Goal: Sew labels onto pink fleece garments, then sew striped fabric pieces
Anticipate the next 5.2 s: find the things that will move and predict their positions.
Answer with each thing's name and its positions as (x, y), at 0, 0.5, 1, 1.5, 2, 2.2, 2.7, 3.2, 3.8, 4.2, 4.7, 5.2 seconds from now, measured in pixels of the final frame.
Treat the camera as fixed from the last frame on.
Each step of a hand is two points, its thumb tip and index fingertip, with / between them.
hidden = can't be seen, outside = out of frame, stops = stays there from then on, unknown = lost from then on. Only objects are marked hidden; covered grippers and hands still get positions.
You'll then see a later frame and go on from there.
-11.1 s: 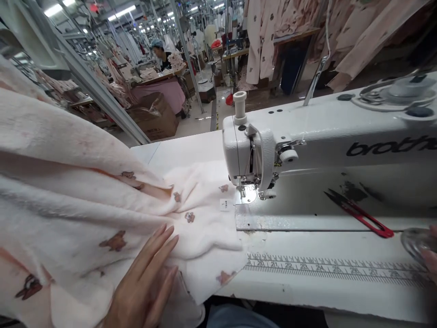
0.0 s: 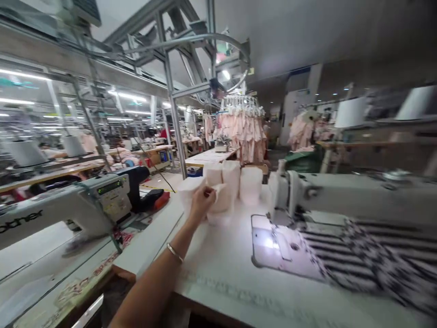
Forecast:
white rounded lining piece: (218, 198) (260, 272) (275, 266) (279, 230) (279, 230) hidden hidden hidden hidden hidden hidden hidden
black-and-white striped fabric piece: (331, 255) (331, 255) (331, 255) (333, 231) (308, 286) (288, 261) (280, 265) (275, 267) (269, 263) (270, 261) (279, 262) (273, 250)
left hand: (218, 190)/(216, 195) (250, 257)/(252, 253) (269, 268)/(281, 267) (326, 275)/(336, 281) (308, 263)/(316, 274) (279, 246)/(282, 243) (266, 241)/(263, 244) (270, 243)/(263, 242) (268, 236)/(261, 243) (269, 236)/(260, 242) (277, 246)/(289, 245) (271, 241)/(279, 243)

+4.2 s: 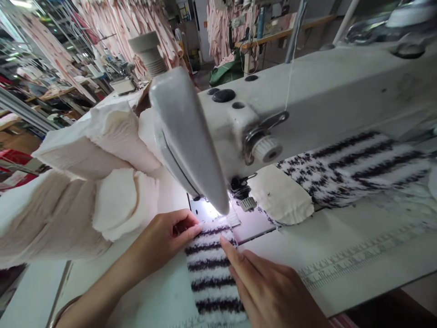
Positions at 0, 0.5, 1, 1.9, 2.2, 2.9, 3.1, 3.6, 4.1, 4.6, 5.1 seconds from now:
black-and-white striped fabric piece: (214, 272) (225, 284) (216, 249) (216, 244) (216, 238) (214, 243) (214, 244) (212, 243) (209, 222) (202, 212) (200, 215)
left hand: (204, 227)/(198, 236) (215, 261)/(230, 241) (209, 237)/(218, 229) (205, 258)/(208, 257) (203, 252)/(205, 253) (204, 255)/(207, 252) (205, 255)/(210, 252) (208, 274)/(223, 262) (202, 243)/(215, 230) (194, 225)/(199, 230) (196, 226)/(208, 224)
right hand: (245, 268)/(221, 237) (254, 269)/(228, 242) (238, 241)/(216, 221) (243, 232)/(230, 240) (241, 228)/(229, 235) (252, 304)/(222, 277) (243, 315)/(221, 279) (234, 308)/(217, 281) (226, 263)/(212, 249) (245, 232)/(215, 230) (242, 250)/(211, 226)

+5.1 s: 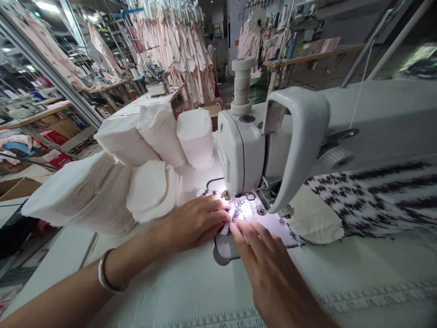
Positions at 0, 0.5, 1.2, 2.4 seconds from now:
black-and-white striped fabric piece: (222, 214) (225, 222) (234, 231) (229, 218)
left hand: (221, 222)/(232, 223) (225, 228)/(233, 220) (231, 231)/(236, 222) (237, 251)/(246, 247)
right hand: (265, 256)/(234, 226) (269, 240)/(240, 221) (269, 232)/(241, 218) (288, 274)/(251, 242)

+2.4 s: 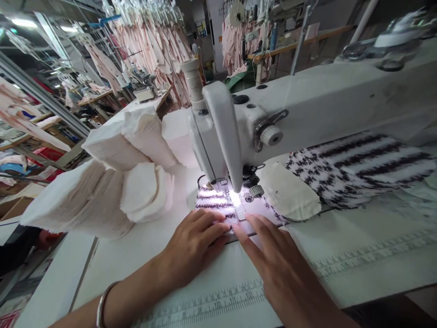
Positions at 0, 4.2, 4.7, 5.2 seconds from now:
white-backed striped fabric piece: (290, 192) outside (211, 251) (216, 249)
left hand: (225, 237)/(233, 232) (177, 319)/(183, 271) (192, 205)/(199, 199) (213, 234)/(226, 223)
right hand: (270, 250)/(237, 227) (239, 302)/(236, 253) unknown

